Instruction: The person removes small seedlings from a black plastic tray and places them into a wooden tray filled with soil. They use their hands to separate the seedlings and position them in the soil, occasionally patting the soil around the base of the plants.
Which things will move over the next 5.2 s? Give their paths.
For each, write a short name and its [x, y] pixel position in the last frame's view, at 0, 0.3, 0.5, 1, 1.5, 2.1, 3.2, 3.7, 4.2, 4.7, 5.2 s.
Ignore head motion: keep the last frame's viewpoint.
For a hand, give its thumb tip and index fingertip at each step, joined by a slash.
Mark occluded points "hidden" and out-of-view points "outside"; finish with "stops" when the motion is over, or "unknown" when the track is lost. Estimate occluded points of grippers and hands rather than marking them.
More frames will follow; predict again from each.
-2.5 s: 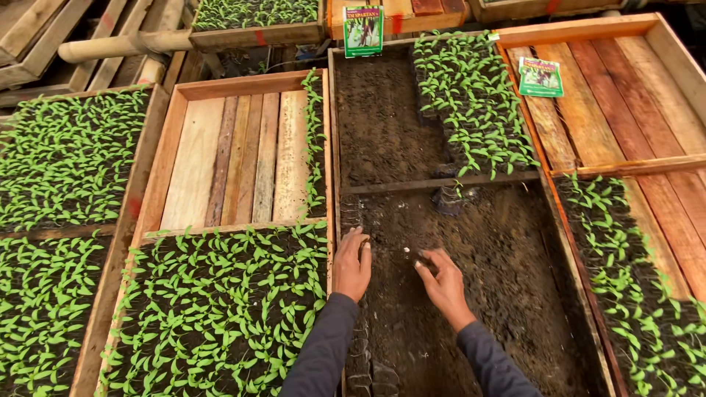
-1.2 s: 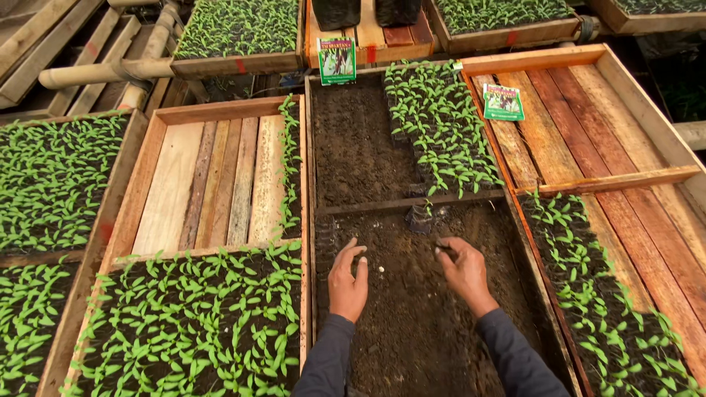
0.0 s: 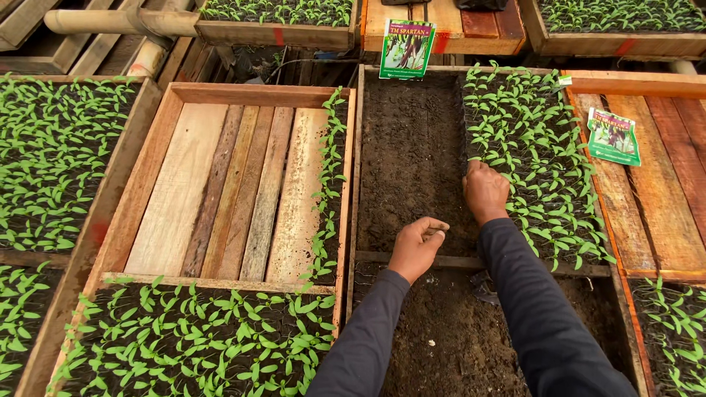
bunch of seedlings in small black plastic bags: hidden [462, 177] [438, 227] [424, 229] [414, 219] [410, 216] [425, 224] [414, 214] [409, 212] [402, 217] [425, 230]
left hand: [439, 231]/[446, 227] [432, 224]/[432, 208] [426, 212]/[433, 209] [419, 214]/[437, 222] [409, 208]/[421, 210] [405, 203]/[420, 204] [419, 209]/[441, 207] [411, 200]/[430, 198] [402, 199]/[421, 199] [398, 201]/[417, 200] [414, 209]/[430, 210]
right hand: [467, 178]/[475, 173] [469, 191]/[475, 183] [454, 229]/[450, 226] [446, 226]/[443, 228] [474, 168]/[478, 167] [471, 179]/[479, 171] [449, 227]/[447, 231] [469, 160]/[466, 153] [468, 158]/[471, 155] [462, 208]/[466, 202] [458, 239]/[453, 237]

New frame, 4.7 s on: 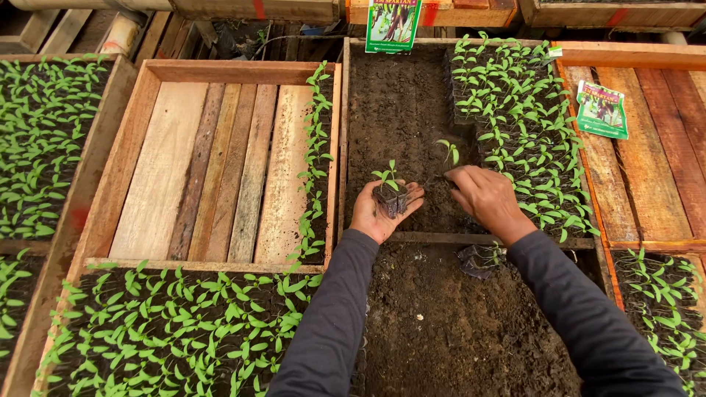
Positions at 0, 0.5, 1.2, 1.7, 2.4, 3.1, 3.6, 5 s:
bunch of seedlings in small black plastic bags: [389, 196] [411, 208] [402, 200] [401, 197] [398, 206] [409, 264] [412, 274] [435, 327]
small black plastic seedling bag: hidden hidden hidden hidden [476, 173] [477, 277] stops
left hand: [385, 181]/[405, 179] [401, 188]/[418, 189] [397, 186]/[419, 182] [395, 180]/[417, 175] [390, 191]/[413, 185] [401, 246]/[426, 237] [405, 260]/[429, 249] [419, 304]/[428, 298]
right hand: [449, 186]/[453, 179] [443, 216]/[439, 214] [452, 145]/[449, 140] [460, 129]/[462, 119] [475, 183]/[482, 179] [478, 291]/[487, 287] [483, 291]/[484, 276] [456, 377]/[474, 335]

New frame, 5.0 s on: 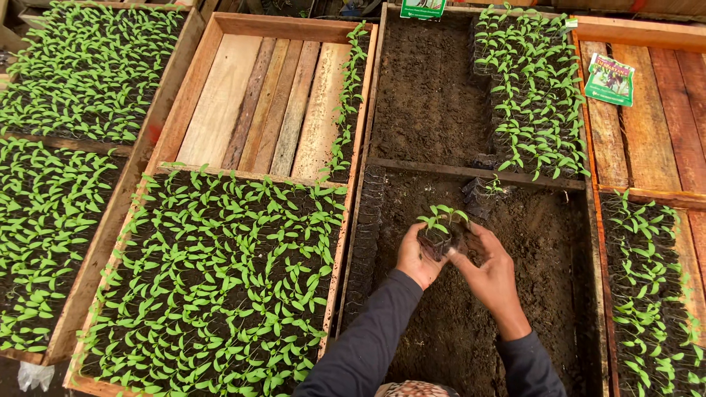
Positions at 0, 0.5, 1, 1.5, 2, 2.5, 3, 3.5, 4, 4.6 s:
bunch of seedlings in small black plastic bags: [438, 234] [441, 234] [454, 224] [444, 219] [424, 196] [414, 165] [413, 165] [400, 161] [414, 166] [419, 167]
left hand: [426, 224]/[435, 226] [433, 222]/[440, 222] [422, 217]/[434, 218] [430, 203]/[440, 202] [415, 180]/[427, 182] [408, 149]/[426, 146] [406, 148]/[425, 147] [391, 146]/[414, 140] [403, 153]/[422, 153] [408, 151]/[429, 150]
right hand: [450, 252]/[468, 227] [432, 256]/[463, 218] [442, 244]/[472, 215] [433, 238]/[460, 208] [437, 197]/[454, 163] [478, 89]/[477, 84] [485, 84]/[490, 72] [464, 101]/[463, 99] [446, 146]/[439, 143] [443, 147]/[435, 145]

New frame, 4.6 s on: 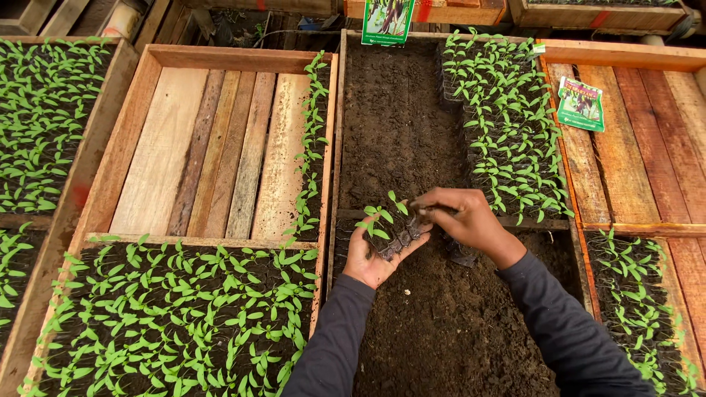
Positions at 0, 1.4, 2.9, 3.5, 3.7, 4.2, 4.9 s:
bunch of seedlings in small black plastic bags: [395, 230] [390, 222] [375, 277] [365, 286] [347, 279] [295, 251] [280, 207]
left hand: [380, 210]/[404, 203] [379, 204]/[402, 197] [360, 259]/[375, 249] [347, 273]/[349, 250] [325, 271]/[327, 251] [282, 242]/[284, 221] [269, 203]/[275, 187]
right hand: [419, 213]/[411, 212] [449, 110]/[449, 96] [405, 294]/[399, 259] [345, 338]/[366, 253] [329, 330]/[348, 252] [257, 298]/[289, 219] [245, 262]/[277, 187]

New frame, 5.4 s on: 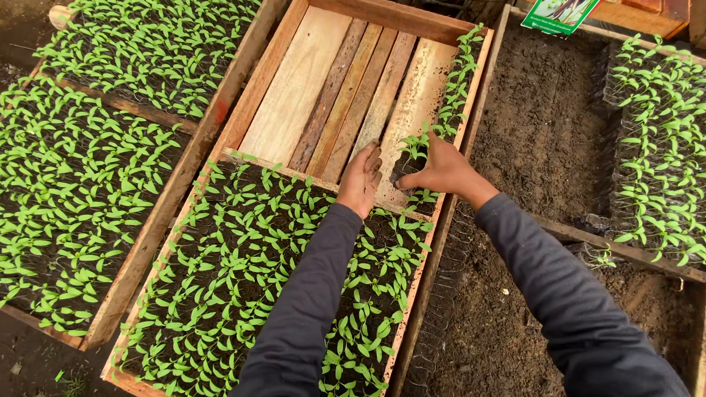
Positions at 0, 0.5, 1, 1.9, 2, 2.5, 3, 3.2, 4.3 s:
bunch of seedlings in small black plastic bags: [410, 161] [396, 171] [398, 178] [407, 184] stops
left hand: [368, 149]/[372, 142] [380, 144]/[390, 149] [384, 149]/[396, 156] [405, 148]/[402, 159] [402, 145]/[401, 160] [406, 153]/[401, 163] [401, 147]/[402, 163] [407, 147]/[401, 161] [436, 156]/[420, 152]
right hand: [397, 189]/[428, 137] [388, 200]/[406, 155] [394, 201]/[410, 158] [426, 167]/[411, 161] [425, 167]/[410, 162] [425, 168]/[410, 165] [473, 173]/[452, 155] [511, 210]/[496, 195] [534, 292]/[528, 291]

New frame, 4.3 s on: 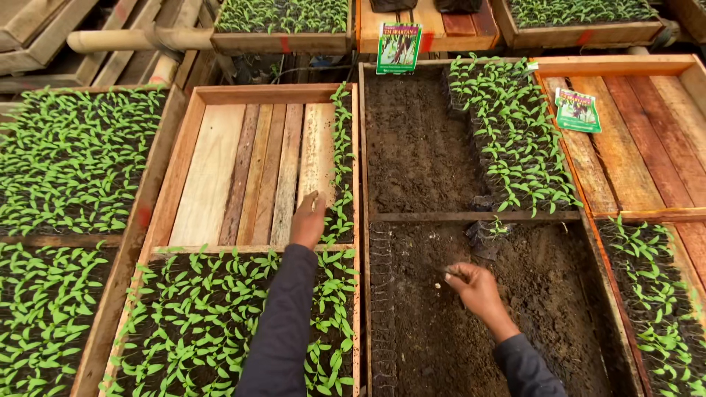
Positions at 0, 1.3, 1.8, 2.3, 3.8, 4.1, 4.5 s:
small bunch of seedlings in black plastic bags: hidden hidden [454, 103] [431, 134] [404, 160] [400, 156] [403, 154]
left hand: [322, 193]/[316, 193] [412, 165]/[417, 162] [412, 163]/[419, 159] [409, 149]/[412, 146] [397, 150]/[407, 153] [395, 146]/[406, 148] [398, 142]/[407, 145]
right hand: [447, 274]/[444, 275] [455, 119]/[452, 111] [455, 114]/[458, 108] [439, 135]/[438, 135] [459, 110]/[461, 105] [458, 111]/[459, 107] [429, 130]/[425, 132]

